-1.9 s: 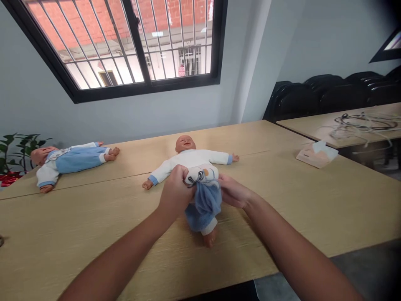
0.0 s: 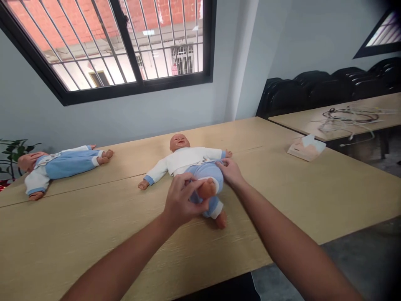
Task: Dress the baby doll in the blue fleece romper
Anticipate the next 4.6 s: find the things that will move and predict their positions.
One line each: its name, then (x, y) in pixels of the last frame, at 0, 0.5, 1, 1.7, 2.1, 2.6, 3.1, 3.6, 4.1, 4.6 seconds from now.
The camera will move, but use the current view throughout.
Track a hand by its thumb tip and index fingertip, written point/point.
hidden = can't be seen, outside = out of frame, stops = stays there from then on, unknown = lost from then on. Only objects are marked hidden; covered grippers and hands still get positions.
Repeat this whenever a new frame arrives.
left hand: (205, 194)/(205, 180) (200, 187)/(195, 178) (196, 182)/(190, 174) (203, 193)/(206, 180) (191, 180)/(185, 173) (178, 178)/(180, 176) (179, 180)/(181, 176) (177, 177)/(177, 175) (181, 201)/(186, 192) (189, 200)/(191, 192)
right hand: (215, 159)/(219, 161) (210, 170)/(210, 172) (207, 181)/(204, 172) (211, 196)/(212, 175) (233, 206)/(239, 196) (246, 212)/(247, 202) (248, 211)/(240, 200) (204, 253)/(202, 236) (207, 217)/(207, 206) (232, 179)/(241, 194)

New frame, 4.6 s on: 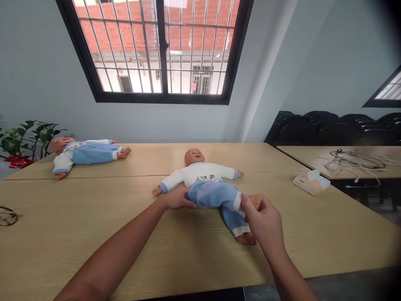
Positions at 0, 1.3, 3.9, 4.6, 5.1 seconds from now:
baby doll in white shirt: (207, 181) (206, 190) (188, 193) (192, 198) (194, 196)
blue fleece romper: (216, 194) hidden (184, 201) (186, 209) (189, 207)
right hand: (243, 194)/(249, 209) (185, 257)/(189, 250) (202, 207)/(206, 213) (189, 253)/(189, 237) (194, 236)/(192, 224)

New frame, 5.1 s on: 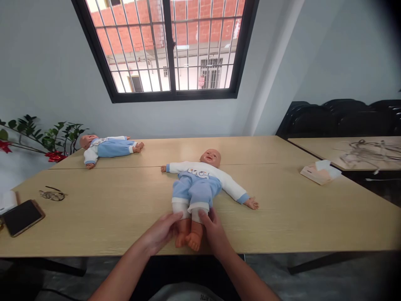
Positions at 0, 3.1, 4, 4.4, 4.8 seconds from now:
baby doll in white shirt: (200, 180) (211, 177) (208, 177) (207, 180) (206, 181)
blue fleece romper: (196, 188) (210, 186) (211, 188) (206, 187) (206, 188)
left hand: (185, 212)/(191, 215) (201, 220)/(196, 208) (191, 178)/(192, 176) (183, 169)/(184, 170) (187, 178)/(188, 171)
right hand: (199, 209)/(198, 203) (215, 204)/(226, 192) (194, 194)/(197, 195) (178, 167)/(176, 162) (179, 166)/(180, 170)

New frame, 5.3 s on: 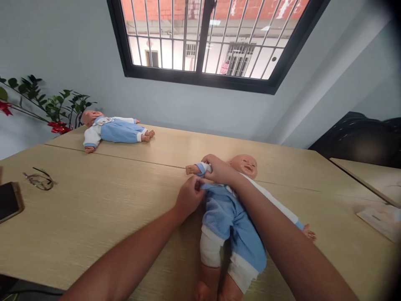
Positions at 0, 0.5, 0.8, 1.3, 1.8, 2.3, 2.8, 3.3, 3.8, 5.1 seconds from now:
baby doll in white shirt: (232, 202) (234, 207) (237, 210) (238, 216) (238, 216) (239, 215) (241, 212) (240, 212) (238, 211) (234, 211)
blue fleece romper: (232, 216) (235, 220) (237, 223) (237, 231) (238, 230) (240, 228) (240, 226) (239, 227) (240, 230) (236, 230)
left hand: (201, 189)/(202, 184) (202, 185)/(202, 184) (204, 185)/(201, 185) (205, 186)/(201, 184) (206, 188)/(203, 186) (209, 201)/(210, 189) (197, 196)/(203, 186) (200, 198)/(205, 188) (205, 182)/(207, 177) (202, 178)/(197, 178)
right hand: (206, 174)/(201, 166) (214, 173)/(206, 158) (219, 186)/(209, 180) (218, 194)/(209, 199) (213, 175)/(214, 181) (204, 180)/(214, 181) (218, 170)/(225, 177) (220, 172)/(216, 171) (214, 176)/(212, 178) (203, 175)/(208, 181)

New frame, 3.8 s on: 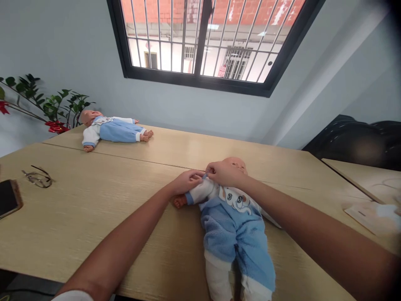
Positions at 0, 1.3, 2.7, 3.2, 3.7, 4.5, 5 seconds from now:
baby doll in white shirt: (234, 207) (231, 208) (233, 214) (233, 216) (242, 220) stops
blue fleece romper: (235, 225) (232, 225) (234, 233) (234, 234) (233, 235) (230, 232) (228, 235)
left hand: (203, 180)/(204, 175) (199, 176)/(194, 176) (196, 191)/(187, 192) (194, 194)/(185, 197) (211, 279)/(211, 266) outside (249, 215)/(249, 208)
right hand: (211, 174)/(209, 176) (200, 173)/(205, 179) (218, 174)/(221, 176) (211, 183)/(215, 187) (241, 237)/(235, 230) (258, 218)/(253, 213) (256, 219)/(255, 217)

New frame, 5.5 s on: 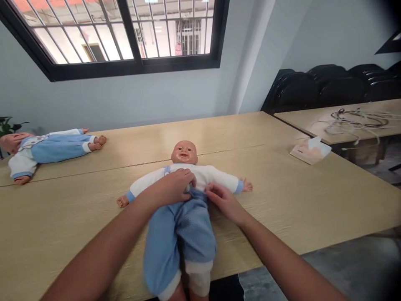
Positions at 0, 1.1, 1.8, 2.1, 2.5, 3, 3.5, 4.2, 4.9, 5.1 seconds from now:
baby doll in white shirt: (182, 196) (182, 196) (182, 196) (182, 196) (182, 196) (175, 197) (172, 195) (173, 195) (172, 200) (173, 200)
blue fleece romper: (180, 217) (174, 216) (173, 217) (173, 218) (173, 219) (172, 219) (173, 218) (173, 219) (170, 223) (169, 222)
left hand: (188, 193)/(193, 187) (186, 176)/(189, 176) (188, 178)/(194, 176) (188, 178)/(191, 176) (188, 173)/(190, 176) (187, 180)/(189, 181) (185, 173)/(186, 174) (184, 172)/(184, 170) (183, 188)/(188, 181) (192, 190)/(185, 184)
right hand: (206, 190)/(207, 194) (205, 182)/(204, 192) (205, 185)/(204, 189) (208, 187)/(210, 190) (203, 192)/(206, 197) (225, 169)/(228, 169) (196, 172)/(191, 159) (198, 187)/(190, 179) (198, 174)/(191, 175) (198, 174)/(192, 176)

